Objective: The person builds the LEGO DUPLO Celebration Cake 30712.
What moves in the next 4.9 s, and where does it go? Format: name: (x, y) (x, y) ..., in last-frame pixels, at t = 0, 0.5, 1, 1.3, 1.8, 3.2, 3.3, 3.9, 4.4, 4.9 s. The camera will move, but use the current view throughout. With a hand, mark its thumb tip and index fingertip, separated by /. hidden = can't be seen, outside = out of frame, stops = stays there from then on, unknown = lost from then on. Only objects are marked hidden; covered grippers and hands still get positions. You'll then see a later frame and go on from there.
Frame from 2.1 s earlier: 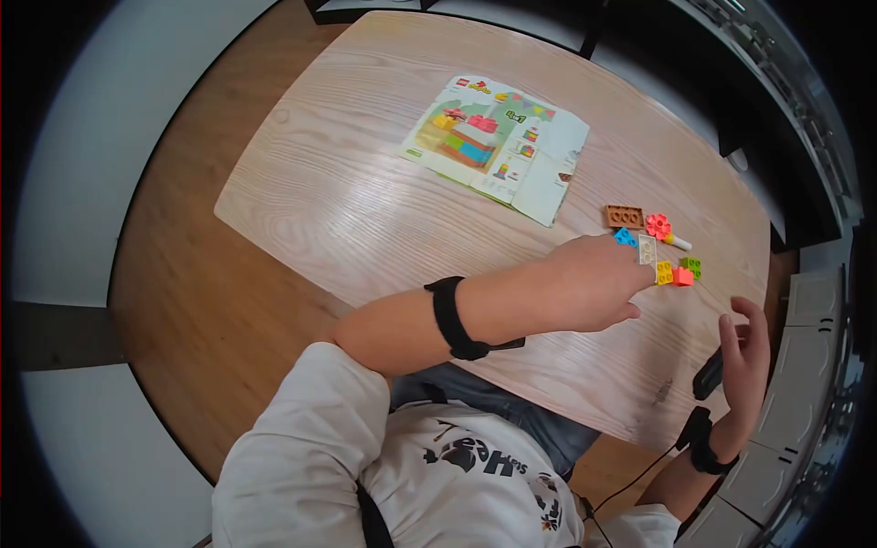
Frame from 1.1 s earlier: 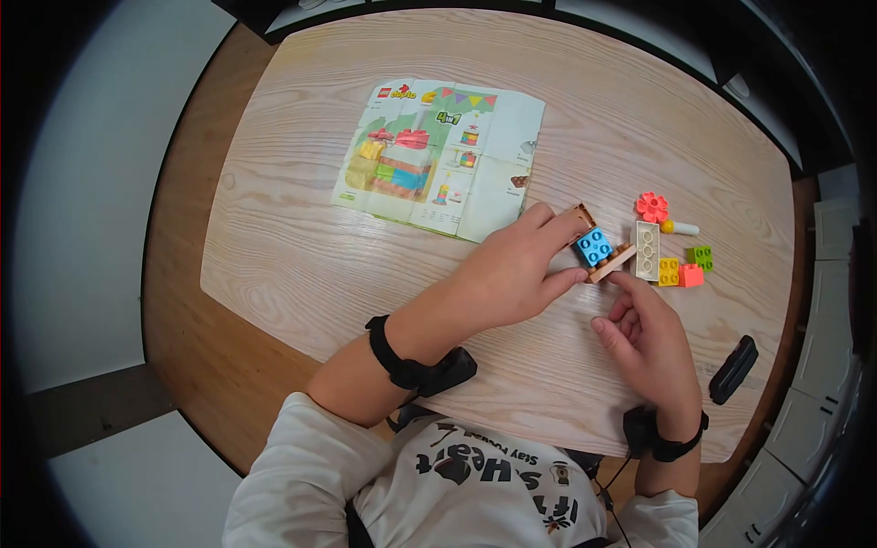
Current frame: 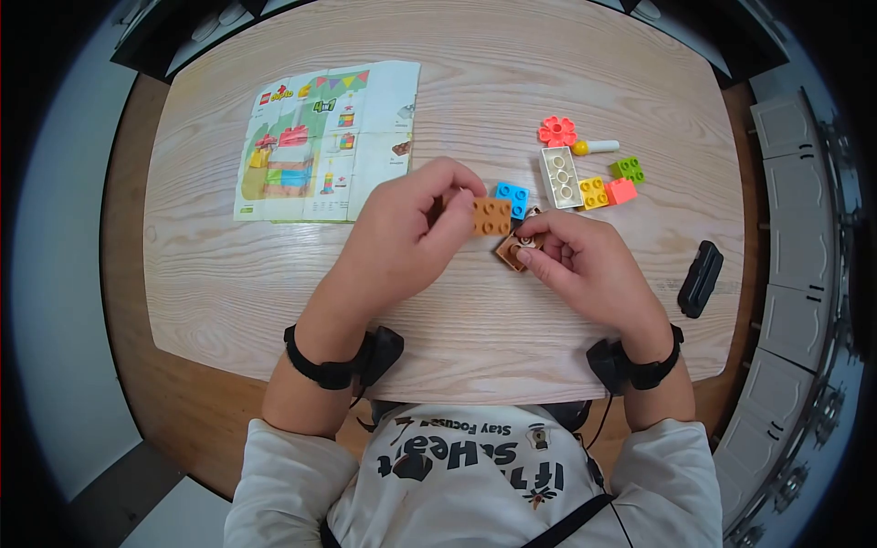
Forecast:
brown 2x4 Duplo plate: (482, 215) (467, 238) (468, 244) (470, 244) (471, 230) (477, 229) (479, 229) stops
brown 2x4 Duplo plate: (521, 242) (512, 216) (515, 210) (528, 224) (558, 280) (604, 252) stops
blue 2x2 Duplo brick: (511, 200) (497, 181) (496, 138) (496, 138) (496, 138) (457, 229) (459, 229) (462, 234) stops
left hand: (469, 201)/(474, 193) (486, 255)/(490, 201) (477, 268)/(487, 198) (474, 266)/(492, 199) (472, 252)/(488, 182) (444, 252)/(447, 216) (448, 252)/(455, 214) (450, 256)/(450, 227) stops
right hand: (526, 259)/(528, 240) (526, 261)/(516, 209) (527, 260)/(517, 206) (531, 253)/(530, 230) (531, 264)/(557, 273) (529, 273)/(514, 223) (525, 273)/(510, 226) (536, 255)/(524, 205) (584, 194)/(582, 187) (572, 198)/(571, 195)

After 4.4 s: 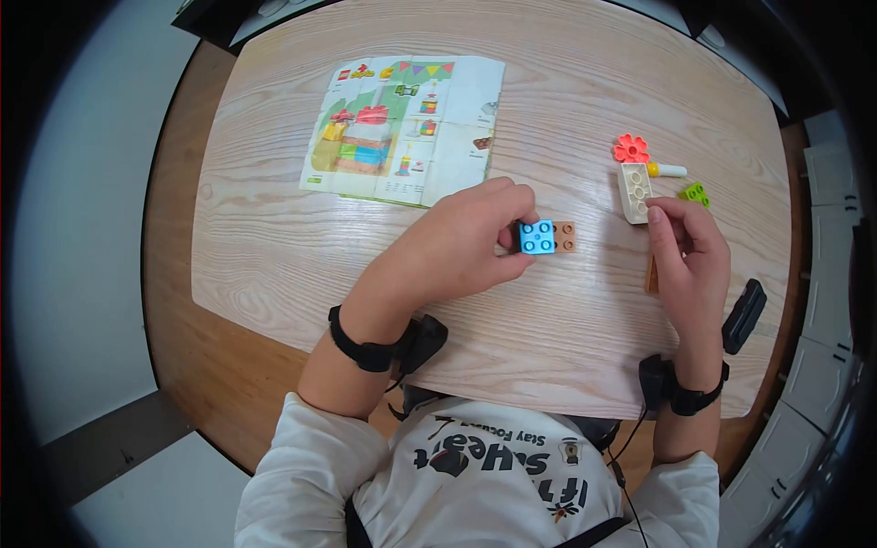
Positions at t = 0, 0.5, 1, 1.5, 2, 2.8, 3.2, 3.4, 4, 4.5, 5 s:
blue 2x2 Duplo brick: (537, 237) (536, 237) (526, 236) (520, 233) (535, 239) stops
coral 2x2 Duplo brick with number 2: (689, 217) (689, 217) (689, 217) (689, 217) (689, 217) (689, 217) (688, 218) (688, 226) (617, 243) (567, 261) (572, 241)
left hand: (524, 256)/(524, 229) (519, 261)/(526, 227) (508, 264)/(516, 225) (501, 262)/(506, 224) (526, 260)/(526, 227) (522, 264)/(541, 220) (522, 265)/(540, 217) (521, 265)/(541, 217) (545, 269)/(560, 202) (547, 273)/(575, 247) (532, 261)/(552, 224)
right hand: (654, 214)/(653, 207) (643, 217)/(641, 213) (654, 218)/(650, 214) (654, 215)/(651, 213) (659, 210)/(656, 207) (698, 198)/(705, 181) (697, 230)/(692, 197) (691, 236)/(691, 208) (615, 263)/(631, 226) (576, 283)/(580, 239) (587, 263)/(582, 228)

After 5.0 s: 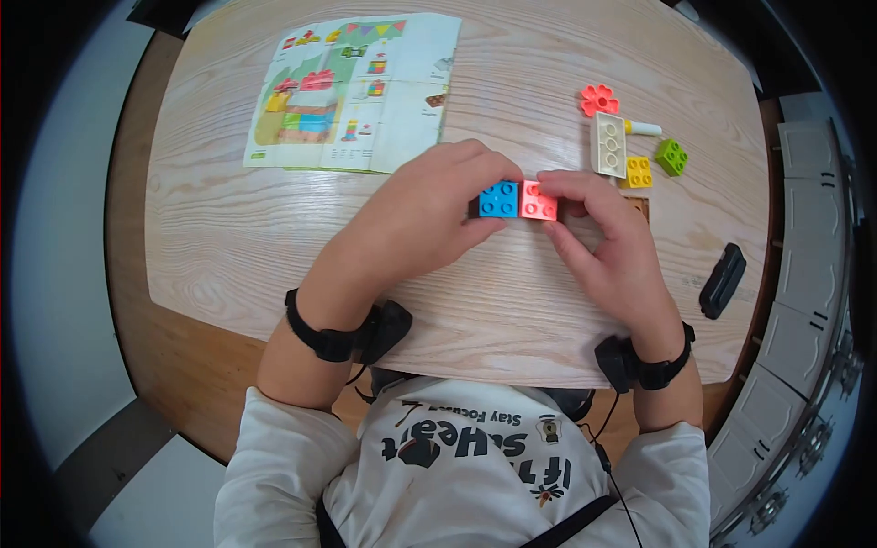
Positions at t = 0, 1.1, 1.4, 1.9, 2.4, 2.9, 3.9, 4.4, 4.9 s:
blue 2x2 Duplo brick: (499, 200) (499, 204) (501, 206) (500, 206) (492, 204) (520, 206) (508, 197) (513, 204) (509, 214)
coral 2x2 Duplo brick with number 2: (539, 201) (538, 206) (538, 209) (535, 209) (522, 194) (546, 175) (531, 167) (540, 198) (564, 224)
lime green 2x2 Duplo brick: (671, 156) (671, 156) (671, 156) (674, 159) (535, 222) (553, 197) (554, 187) (567, 185) (533, 210)
right hand: (556, 224)/(549, 186) (652, 171)/(651, 146) (670, 162)/(672, 129) (676, 180)/(679, 145) (569, 237)/(538, 196) (580, 221)/(550, 208) (565, 215)/(553, 175) (567, 206)/(580, 160) (537, 237)/(531, 201)

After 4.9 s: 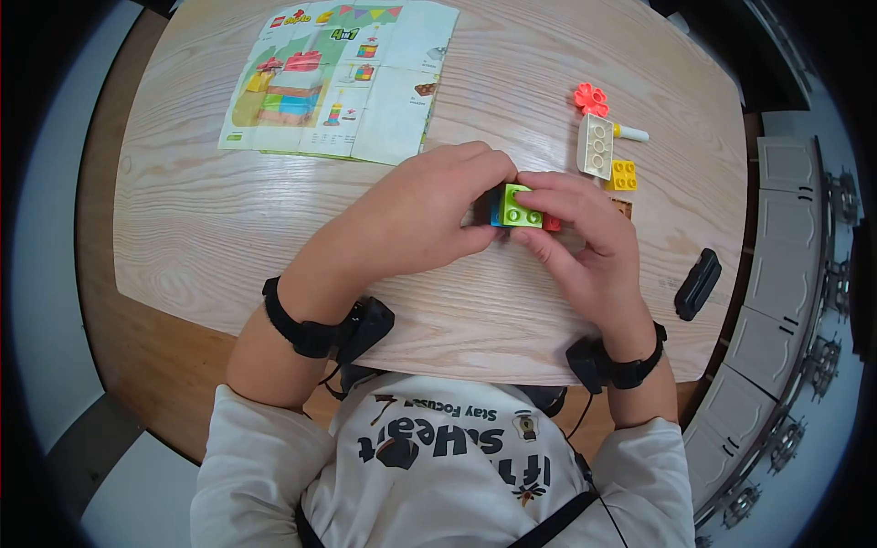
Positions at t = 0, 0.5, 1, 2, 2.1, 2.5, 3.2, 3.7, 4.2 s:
coral 2x2 Duplo brick with number 2: (551, 222) (540, 229) (541, 214) (524, 222) (527, 225) (525, 221) (527, 223) hidden hidden
lime green 2x2 Duplo brick: (522, 207) (510, 209) (505, 202) stops
yellow 2x2 Duplo brick: (623, 175) (623, 175) (629, 175) (550, 214) (551, 210) (554, 212) (550, 204) (541, 218) (537, 213)
left hand: (489, 226)/(507, 187) (489, 230)/(507, 191) (491, 231)/(506, 190) (489, 230)/(510, 188) (491, 230)/(511, 187) (496, 232)/(513, 185) (495, 232)/(512, 185) (497, 237)/(526, 190) (503, 241)/(527, 190)
right hand: (524, 234)/(522, 197) (511, 243)/(511, 207) (624, 188)/(633, 155) (544, 248)/(554, 190) (544, 248)/(559, 203) (544, 242)/(554, 183) (558, 234)/(549, 182) (552, 249)/(543, 206) (544, 244)/(538, 199)

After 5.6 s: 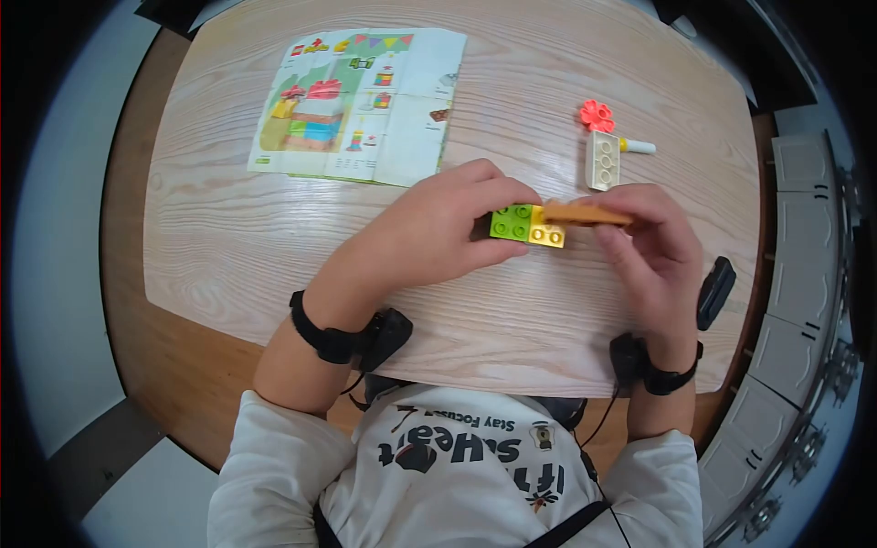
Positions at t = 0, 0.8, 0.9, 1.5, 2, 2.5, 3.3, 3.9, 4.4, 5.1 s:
brown 2x4 Duplo plate: (588, 215) (561, 245) (562, 240) (535, 240) (541, 223) (531, 226) (542, 215) stops
lime green 2x2 Duplo brick: (511, 223) (509, 221) (509, 220) (508, 210) (498, 220) (491, 221) hidden hidden hidden hidden
yellow 2x2 Duplo brick: (547, 232) (543, 222) (543, 221) (547, 216) (536, 246) hidden hidden hidden hidden hidden
right hand: (598, 234)/(601, 201) (585, 243)/(588, 230) (586, 241)/(589, 228) (551, 270)/(564, 247) (553, 255)/(563, 228) (553, 261)/(554, 232) (569, 246)/(564, 203) (567, 244)/(560, 206) (566, 241)/(558, 205) (604, 199)/(615, 152)

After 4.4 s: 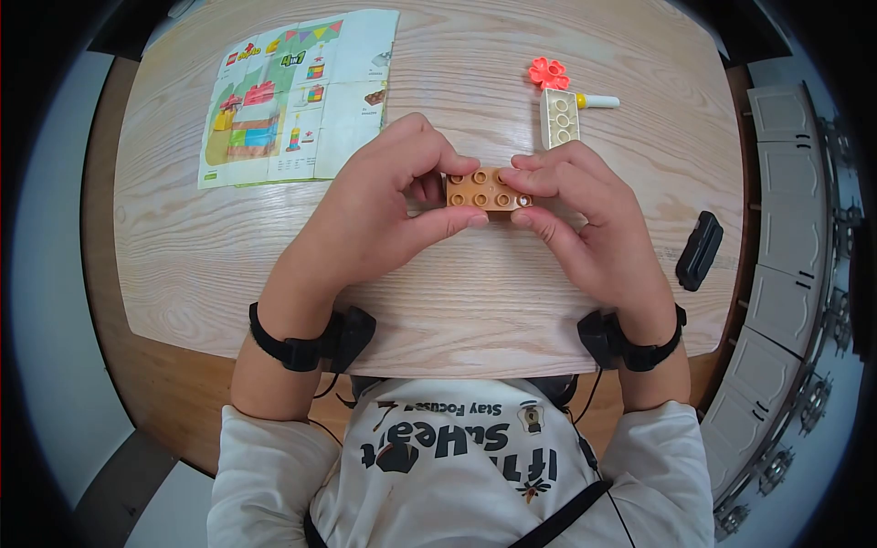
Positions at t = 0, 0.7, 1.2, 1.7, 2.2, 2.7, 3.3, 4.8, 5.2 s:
brown 2x4 Duplo plate: (489, 190) (486, 195) (487, 195) (487, 195) (457, 196) (453, 195) hidden hidden hidden
white curved Duplo brick: (560, 119) (560, 122) (554, 145) (572, 179) (510, 189) (504, 189) (489, 191) (492, 201) (497, 200)
left hand: (474, 221)/(468, 177) (466, 227)/(462, 182) (473, 231)/(462, 185) (471, 232)/(463, 184) (471, 231)/(461, 182) (471, 231)/(466, 179) (473, 246)/(471, 172) (459, 200)/(419, 241) (464, 191)/(438, 235)
right hand: (522, 213)/(507, 175) (563, 162)/(570, 108) (552, 173)/(560, 136) (558, 166)/(574, 135) (530, 221)/(540, 192) (518, 227)/(528, 194) (513, 223)/(516, 186) (519, 178)/(530, 223) (520, 189)/(526, 233)

